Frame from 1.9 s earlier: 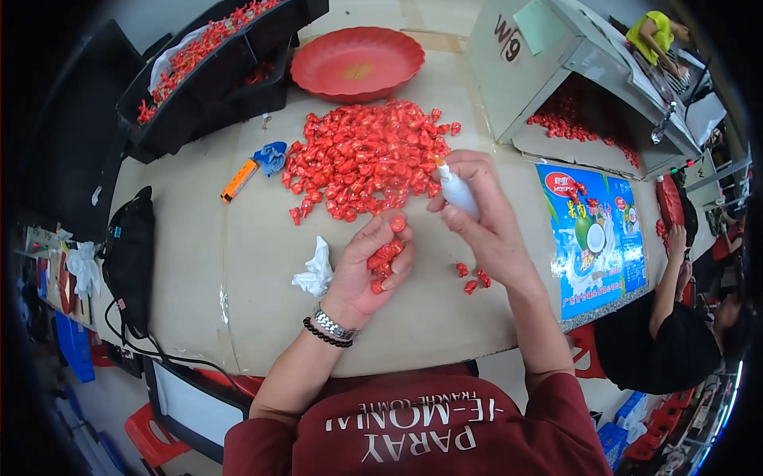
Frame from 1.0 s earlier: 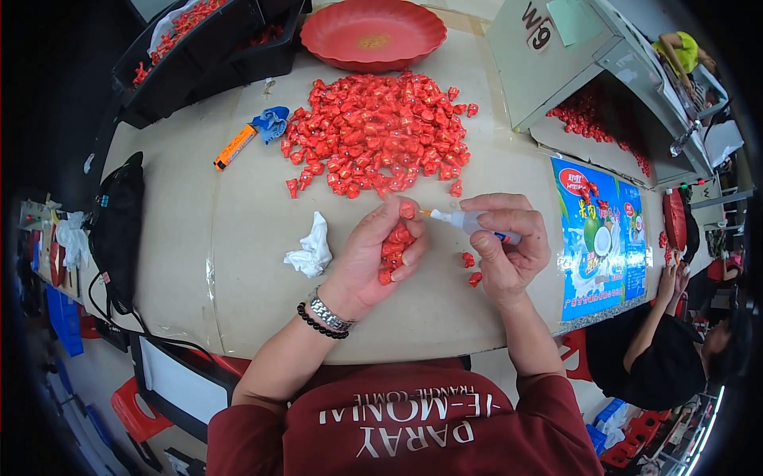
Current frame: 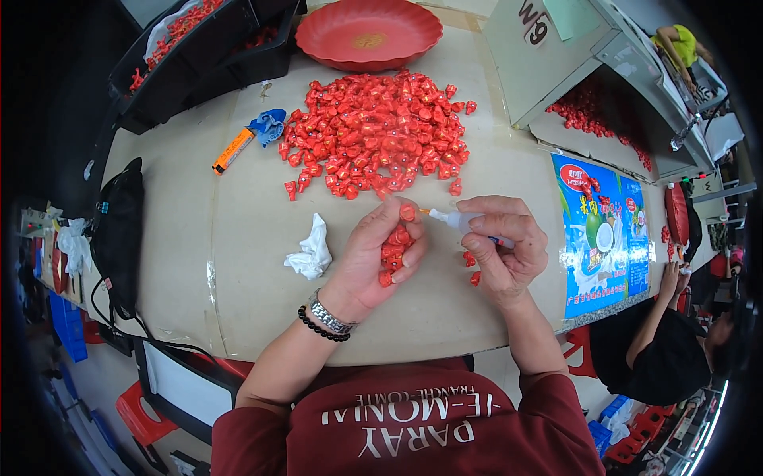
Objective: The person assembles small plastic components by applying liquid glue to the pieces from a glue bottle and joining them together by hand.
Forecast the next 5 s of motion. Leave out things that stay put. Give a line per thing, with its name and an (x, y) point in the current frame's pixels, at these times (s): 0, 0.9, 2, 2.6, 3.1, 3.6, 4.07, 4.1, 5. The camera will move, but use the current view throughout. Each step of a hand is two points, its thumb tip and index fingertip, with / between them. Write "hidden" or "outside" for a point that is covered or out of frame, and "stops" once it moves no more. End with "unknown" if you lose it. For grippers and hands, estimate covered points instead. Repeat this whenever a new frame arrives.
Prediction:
small white glue bottle: (476, 225) (478, 226) (478, 227) (475, 232) (520, 167) (502, 199) (482, 246) (484, 242) (474, 214)
handful of red plastic pieces: (393, 252) (388, 251) (387, 251) (385, 251) (378, 244) (376, 242) (376, 239) (377, 239) (390, 250)
red plastic cone piece: (408, 212) (408, 207) (408, 208) (405, 206) (395, 200) (393, 195) (392, 192) (394, 192) (411, 207)
small red plastic cap piece: (470, 258) (470, 258) (470, 258) (470, 258) (470, 258) (470, 258) (468, 256) (470, 252) (429, 206)
left hand: (386, 196)/(409, 215) (391, 200)/(410, 205) (393, 205)/(403, 194) (390, 204)/(399, 193) (380, 199)/(396, 186) (376, 194)/(395, 187) (369, 185)/(390, 188) (372, 187)/(393, 189) (392, 196)/(408, 208)
right hand: (461, 233)/(478, 221) (462, 234)/(479, 225) (459, 239)/(480, 230) (455, 245)/(476, 235) (501, 180)/(516, 156) (480, 220)/(484, 210) (471, 263)/(478, 246) (473, 257)/(480, 241) (436, 205)/(436, 192)

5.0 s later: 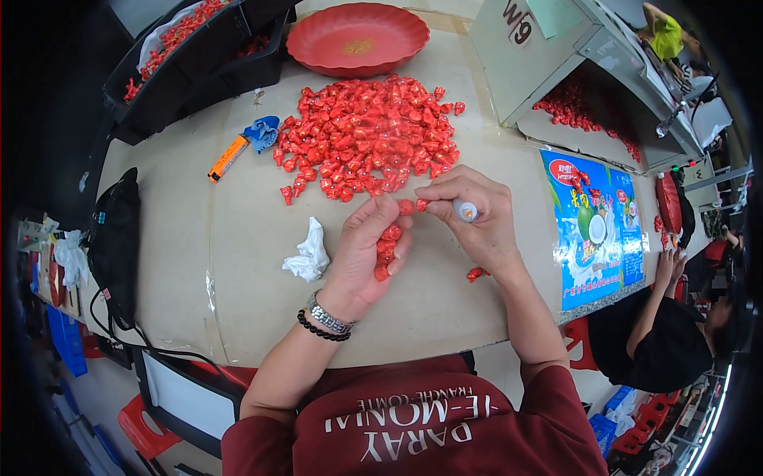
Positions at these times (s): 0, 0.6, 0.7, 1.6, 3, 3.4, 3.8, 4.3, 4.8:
small white glue bottle: (466, 211) (458, 224) (453, 229) (444, 240) (398, 221) (404, 231) (442, 236) (462, 224) (469, 228)
handful of red plastic pieces: (386, 250) (394, 254) (392, 254) (392, 256) (364, 241) (369, 250) (394, 252) stops
left hand: (386, 197)/(402, 208) (397, 205)/(398, 223) (397, 206)/(397, 224) (397, 214)/(394, 227) (371, 203)/(368, 205) (376, 208)/(371, 215) (399, 206)/(397, 220) (403, 210)/(407, 210) (400, 208)/(404, 193)
right hand: (430, 204)/(429, 191) (427, 216)/(428, 204) (424, 218)/(425, 207) (420, 225)/(426, 222) (402, 220)/(412, 217) (406, 223)/(415, 221) (423, 222)/(429, 220) (419, 220)/(430, 205) (424, 215)/(438, 206)

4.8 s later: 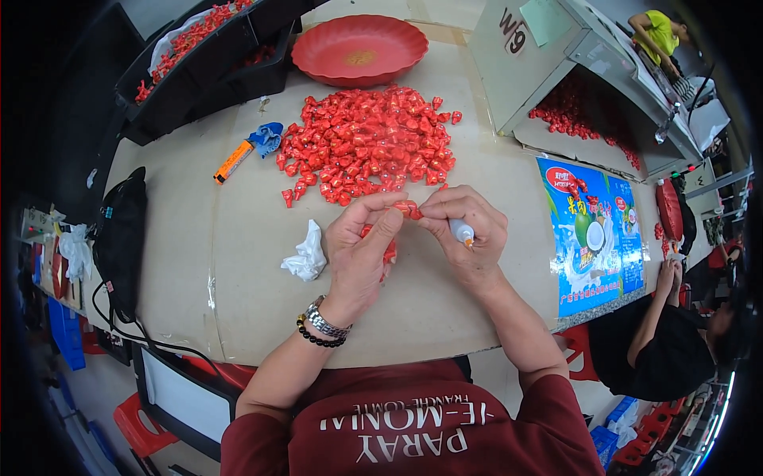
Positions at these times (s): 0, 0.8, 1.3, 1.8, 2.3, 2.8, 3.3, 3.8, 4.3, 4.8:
small white glue bottle: (461, 231) (457, 235) (587, 170) (600, 210) (437, 200) (402, 214) (444, 215) (461, 191) (450, 204) (445, 205)
handful of red plastic pieces: (389, 250) (391, 251) (374, 243) (375, 252) (367, 247) (351, 247) (382, 257) (371, 247) stops
red plastic cone piece: (404, 208) (407, 213) (547, 150) (577, 203) hidden hidden hidden hidden hidden hidden
small red plastic cap piece: (415, 212) (415, 217) (556, 154) (583, 205) hidden hidden hidden hidden hidden hidden
red plastic cone piece: hidden hidden hidden hidden hidden hidden (403, 210) (388, 204) (377, 198) (379, 201)
left hand: (394, 211)/(399, 198) (397, 215)/(400, 204) (354, 193)/(394, 197) (385, 217)/(396, 208) (376, 210)/(385, 199) (349, 202)/(359, 202) (388, 208)/(400, 205) (373, 202)/(385, 202) (355, 194)/(379, 200) (353, 194)/(384, 206)
right hand: (418, 218)/(430, 209) (415, 224)/(423, 215) (559, 159)/(560, 159) (590, 207)/(591, 210) (418, 213)/(417, 192) (378, 221)/(378, 204) (407, 222)/(404, 197) (448, 205)/(450, 178) (442, 213)/(452, 195) (441, 213)/(447, 196)

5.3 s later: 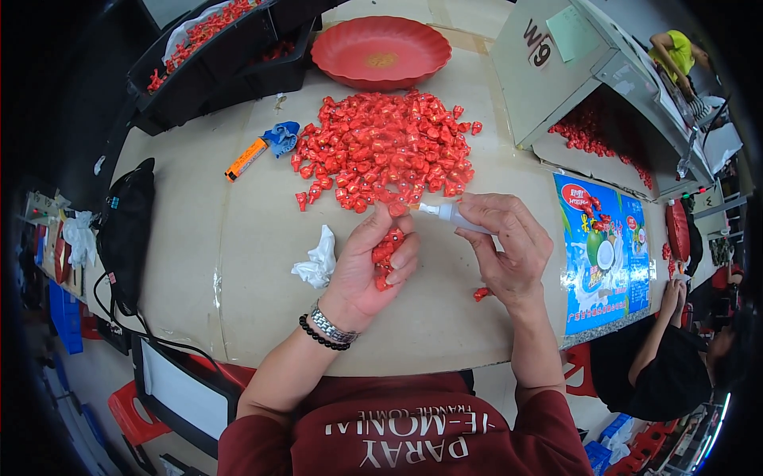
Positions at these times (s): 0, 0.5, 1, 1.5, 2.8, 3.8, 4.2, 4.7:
red plastic cone piece: (398, 208) (397, 208) (396, 207) (395, 207) (404, 208) (444, 220) (443, 222) (438, 222)
left hand: (372, 201)/(401, 212) (378, 205)/(399, 209) (383, 208)/(390, 198) (384, 210)/(388, 197) (394, 215)/(400, 201) (414, 229)/(422, 202) (415, 232)/(417, 232) (426, 238)/(421, 236)

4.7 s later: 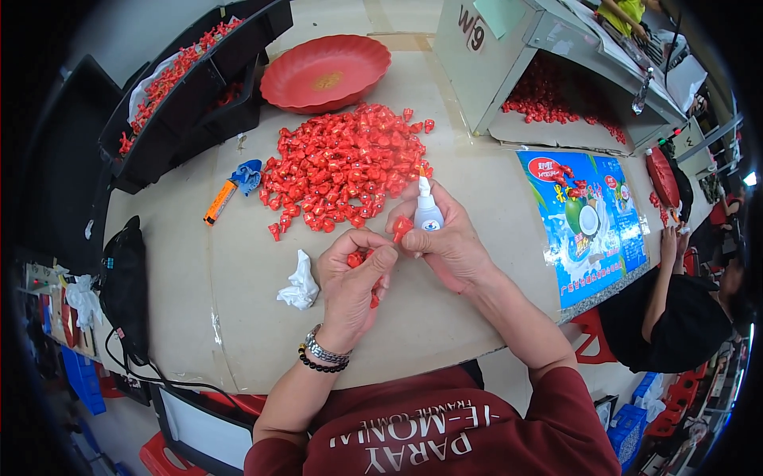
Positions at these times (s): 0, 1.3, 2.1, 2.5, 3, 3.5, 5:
small white glue bottle: (428, 213) (585, 28) (411, 209) (428, 202) (440, 215) (431, 233) (429, 241)
red plastic cone piece: (402, 230) hidden (565, 8) stops
left hand: (390, 248)/(386, 246) (363, 233)/(367, 231) (347, 233)/(362, 229) (331, 219)/(358, 218) (334, 222)/(360, 226) (339, 222)/(357, 234) (338, 223)/(358, 233)
right hand: (400, 238)/(406, 191) (554, 25)/(574, 15) (403, 222)/(406, 188) (415, 216)/(417, 185) (432, 221)/(441, 201) (418, 242)/(429, 229) (411, 250)/(423, 243)

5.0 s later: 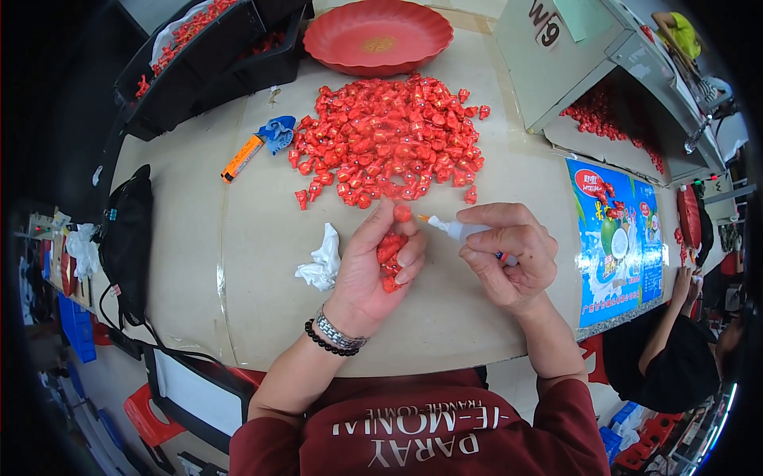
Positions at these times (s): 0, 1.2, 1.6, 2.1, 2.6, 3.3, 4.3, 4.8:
small white glue bottle: (482, 237) (490, 235) (487, 233) (488, 236) (485, 239) (581, 164) (537, 270) (484, 231)
handful of red plastic pieces: (390, 258) (392, 261) (391, 262) (390, 260) (388, 259) (385, 254) (396, 260) (410, 271)
red plastic cone piece: (403, 213) (410, 210) (411, 212) (408, 209) (404, 208) (396, 201) (412, 208) (431, 223)
small red plastic cap piece: (507, 281) (507, 281) (507, 281) (507, 281) (507, 281) (507, 281) (517, 263) (446, 235)
left hand: (378, 198)/(399, 212) (395, 210)/(407, 196) (398, 212)/(408, 198) (399, 214)/(400, 195) (396, 213)/(398, 195) (378, 200)/(396, 193) (389, 204)/(411, 206) (412, 220)/(425, 215)
right hand: (459, 243)/(476, 238) (470, 245)/(489, 237) (466, 241)/(485, 236) (467, 244)/(486, 237) (463, 245)/(481, 240) (560, 171)/(571, 145) (514, 266)/(515, 259) (450, 238)/(453, 223)

